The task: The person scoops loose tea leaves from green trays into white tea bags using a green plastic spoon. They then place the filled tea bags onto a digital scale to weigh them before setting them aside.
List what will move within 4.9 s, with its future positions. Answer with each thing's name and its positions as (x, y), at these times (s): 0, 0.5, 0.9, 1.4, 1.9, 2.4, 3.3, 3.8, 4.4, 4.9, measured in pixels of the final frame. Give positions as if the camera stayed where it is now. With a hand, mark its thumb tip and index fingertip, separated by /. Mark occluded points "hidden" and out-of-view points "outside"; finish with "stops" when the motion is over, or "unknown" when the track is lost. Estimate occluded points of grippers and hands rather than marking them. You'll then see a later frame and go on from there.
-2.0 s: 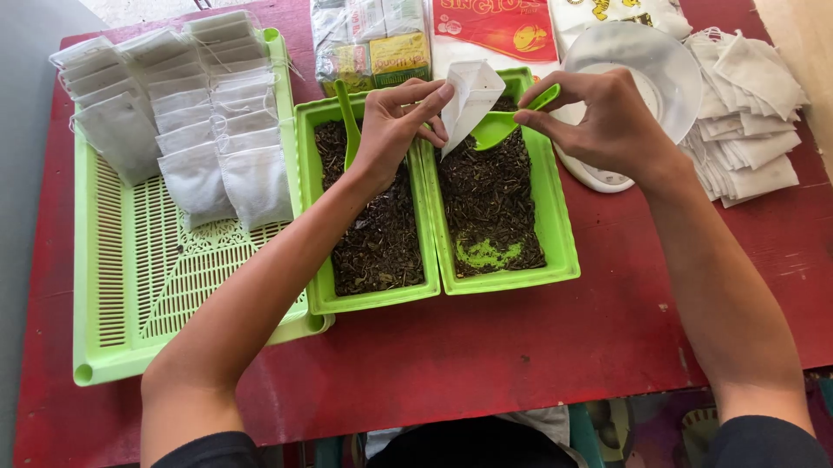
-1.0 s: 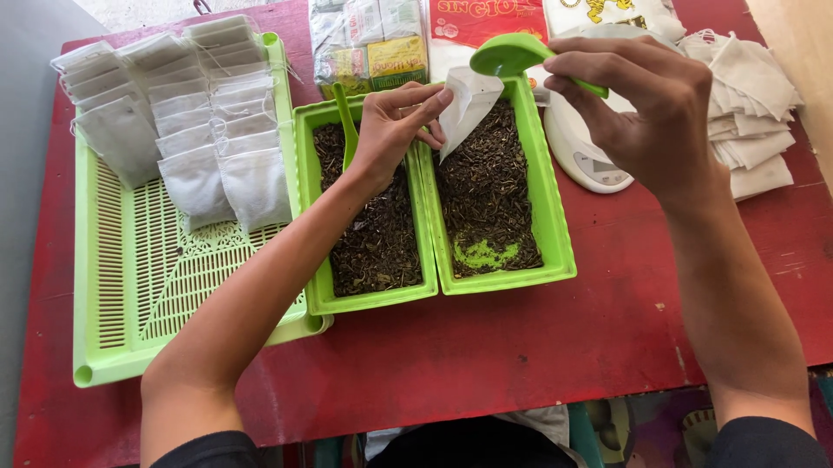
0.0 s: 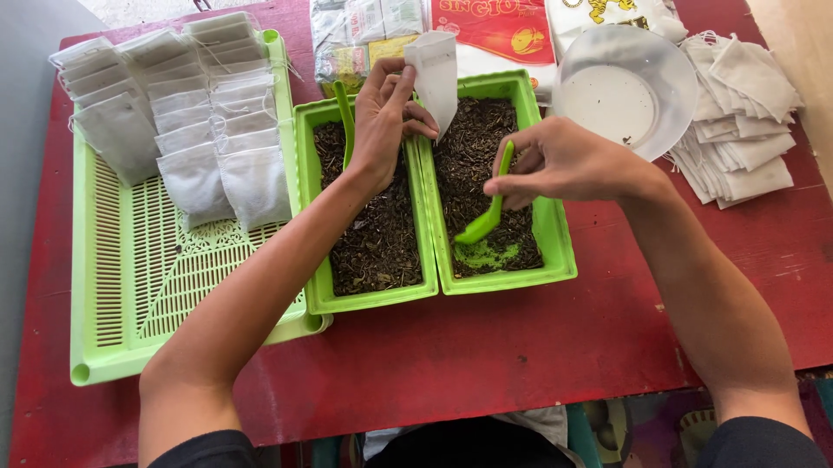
green plastic spoon: (492, 211) (490, 151) (529, 123) (528, 185) (531, 154) (510, 112) (510, 117) (508, 113) (533, 139) (523, 135)
white tea bag: (435, 81) (419, 71) (428, 76) (455, 94) (428, 96) (425, 94) (424, 89) (433, 102) (444, 100) (448, 100)
left hand: (413, 73)/(417, 73) (396, 67)/(399, 70) (406, 68)/(410, 73) (435, 89)/(438, 88) (410, 86)/(420, 70) (406, 82)/(415, 67) (405, 79)/(409, 70) (413, 90)/(424, 75) (430, 99)/(418, 90) (437, 94)/(434, 84)
right hand: (489, 196)/(491, 195) (490, 132)/(497, 130) (534, 92)/(542, 94) (512, 175)/(538, 177) (523, 140)/(528, 126) (511, 124)/(511, 103) (519, 140)/(519, 110) (511, 125)/(516, 106) (533, 123)/(534, 97) (530, 129)/(535, 116)

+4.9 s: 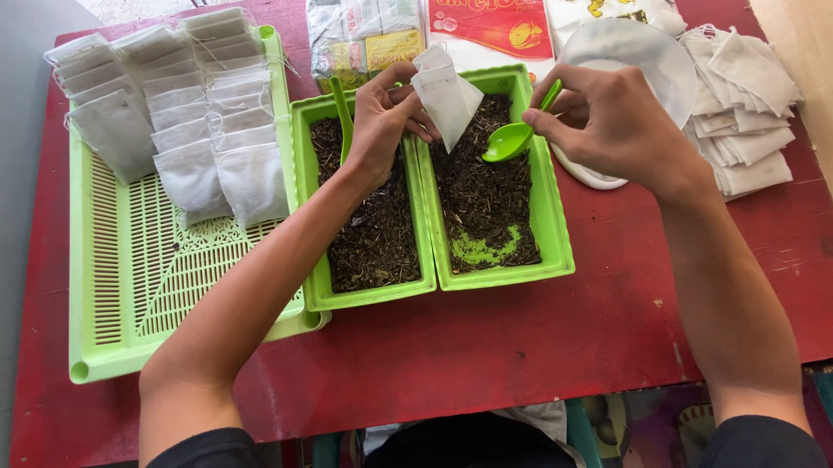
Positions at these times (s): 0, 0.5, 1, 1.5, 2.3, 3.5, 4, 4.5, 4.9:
green plastic spoon: (522, 131) (529, 127) (519, 128) (532, 117) (573, 33) (553, 111) (534, 187) (506, 123) (516, 177)
white tea bag: (446, 96) (448, 93) (450, 94) (460, 92) (467, 98) (458, 98) (452, 97) (442, 92) (435, 70)
left hand: (435, 91)/(432, 80) (433, 89)/(436, 84) (435, 88)/(439, 84) (445, 92)/(445, 92) (453, 104)/(451, 101) (444, 90)/(435, 93) (438, 90)/(433, 87) (429, 84)/(421, 79) (420, 71)/(412, 63)
right hand: (529, 125)/(534, 112) (540, 111)/(540, 108) (530, 129)/(530, 112) (548, 99)/(551, 96) (603, 16)/(615, 16) (563, 103)/(575, 91) (514, 168)/(548, 159) (516, 142)/(513, 121) (505, 151)/(517, 148)

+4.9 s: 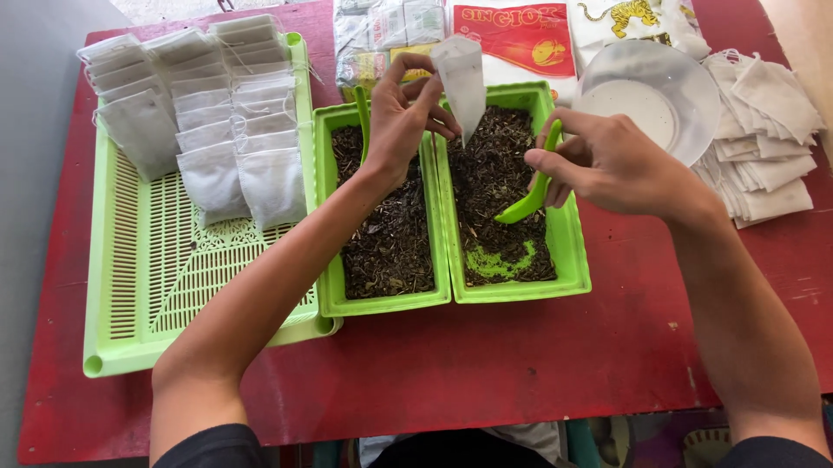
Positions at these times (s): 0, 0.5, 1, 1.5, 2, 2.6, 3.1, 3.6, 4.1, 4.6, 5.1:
green plastic spoon: (538, 192) (538, 136) (527, 135) (557, 89) (510, 107) (514, 104) (505, 104) (524, 100) (587, 56) (593, 53) (552, 64)
white tea bag: (461, 83) (443, 87) (439, 83) (441, 85) (439, 86) (430, 81) (430, 81) (451, 85) (472, 97) (486, 104) (488, 113)
left hand: (447, 83)/(439, 75) (429, 81)/(420, 76) (426, 81)/(415, 74) (426, 83)/(420, 72) (426, 82)/(418, 72) (416, 79)/(408, 72) (415, 79)/(408, 72) (434, 80)/(429, 78) (459, 91)/(452, 90) (467, 100)/(468, 92) (473, 102)/(475, 99)
right hand: (528, 166)/(540, 164) (558, 93)/(565, 102) (545, 99)/(554, 106) (567, 110)/(561, 98) (526, 149)/(514, 131) (539, 139)/(520, 120) (535, 142)/(513, 127) (544, 106)/(544, 93) (615, 49)/(625, 41) (621, 57)/(641, 45) (568, 100)/(570, 93)

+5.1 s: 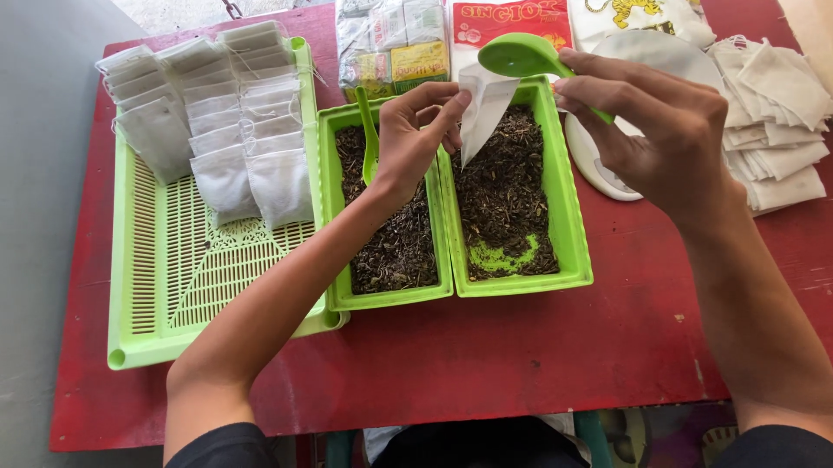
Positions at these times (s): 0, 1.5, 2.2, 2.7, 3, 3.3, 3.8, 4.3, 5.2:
green plastic spoon: (540, 61) (563, 128) (622, 71) (584, 94) (552, 101) (595, 87) (548, 116) (543, 129) (617, 60)
white tea bag: (483, 110) (472, 105) (500, 130) (499, 135) (505, 134) (476, 94) (481, 107) (479, 107) (496, 121)
left hand: (468, 101)/(470, 97) (458, 104)/(454, 103) (485, 130)/(483, 124) (487, 131)/(488, 124) (487, 130)/(489, 122) (457, 100)/(454, 94) (463, 108)/(462, 96) (463, 106)/(460, 98) (479, 121)/(478, 112)
right hand: (557, 95)/(558, 89) (575, 116)/(575, 112) (660, 44)/(668, 41) (608, 94)/(617, 72) (584, 122)/(579, 114) (606, 91)/(622, 75) (567, 138)/(565, 110) (547, 140)/(551, 115) (660, 29)/(661, 24)

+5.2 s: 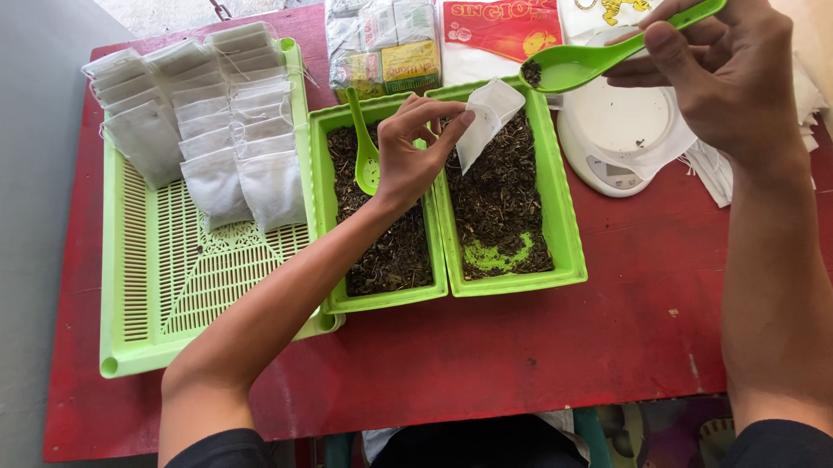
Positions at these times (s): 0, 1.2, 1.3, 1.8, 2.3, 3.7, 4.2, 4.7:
green plastic spoon: (605, 57) (531, 108) (552, 87) (529, 159) (523, 162) (550, 112) stops
white tea bag: (487, 120) (488, 139) (482, 127) (465, 113) (468, 115) stops
left hand: (470, 119)/(469, 111) (484, 133)/(485, 123) (472, 124)/(472, 114) (452, 104)/(448, 100) (455, 106)/(450, 103) stops
right hand: (647, 25)/(648, 20) (555, 140)/(552, 119) (570, 108)/(577, 85) (534, 162)/(540, 146) (531, 171)/(537, 155) (554, 120)/(568, 92) (553, 113)/(571, 92) (566, 97)/(577, 81)

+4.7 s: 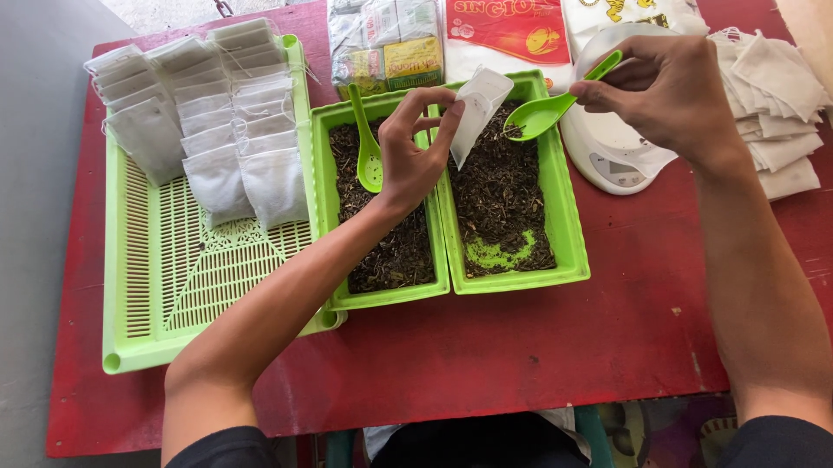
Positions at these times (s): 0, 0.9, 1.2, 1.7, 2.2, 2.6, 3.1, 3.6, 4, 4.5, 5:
green plastic spoon: (557, 105) (598, 58) (577, 74) (563, 81) (577, 98) (532, 119) (527, 112) (531, 107) (577, 66) (561, 73) (544, 111)
white tea bag: (478, 110) (494, 127) (493, 131) (492, 125) (461, 99) (464, 98) (469, 102) (470, 105) (478, 109) (491, 123) (453, 96)
left hand: (459, 107)/(457, 100) (477, 125)/(479, 115) (473, 125)/(477, 113) (469, 119)/(473, 106) (444, 100)/(440, 91) (446, 100)/(449, 85) (451, 105)/(452, 93) (452, 105)/(453, 96) (460, 111)/(461, 90) (474, 120)/(478, 104) (429, 91)/(433, 89)
right hand: (570, 93)/(582, 77) (617, 45)/(653, 28) (590, 76)/(631, 52) (576, 109)/(594, 97) (586, 94)/(620, 72) (537, 126)/(560, 98) (536, 119)/(553, 93) (538, 95)/(562, 83) (591, 48)/(613, 36) (575, 82)/(611, 61) (560, 79)/(577, 66)

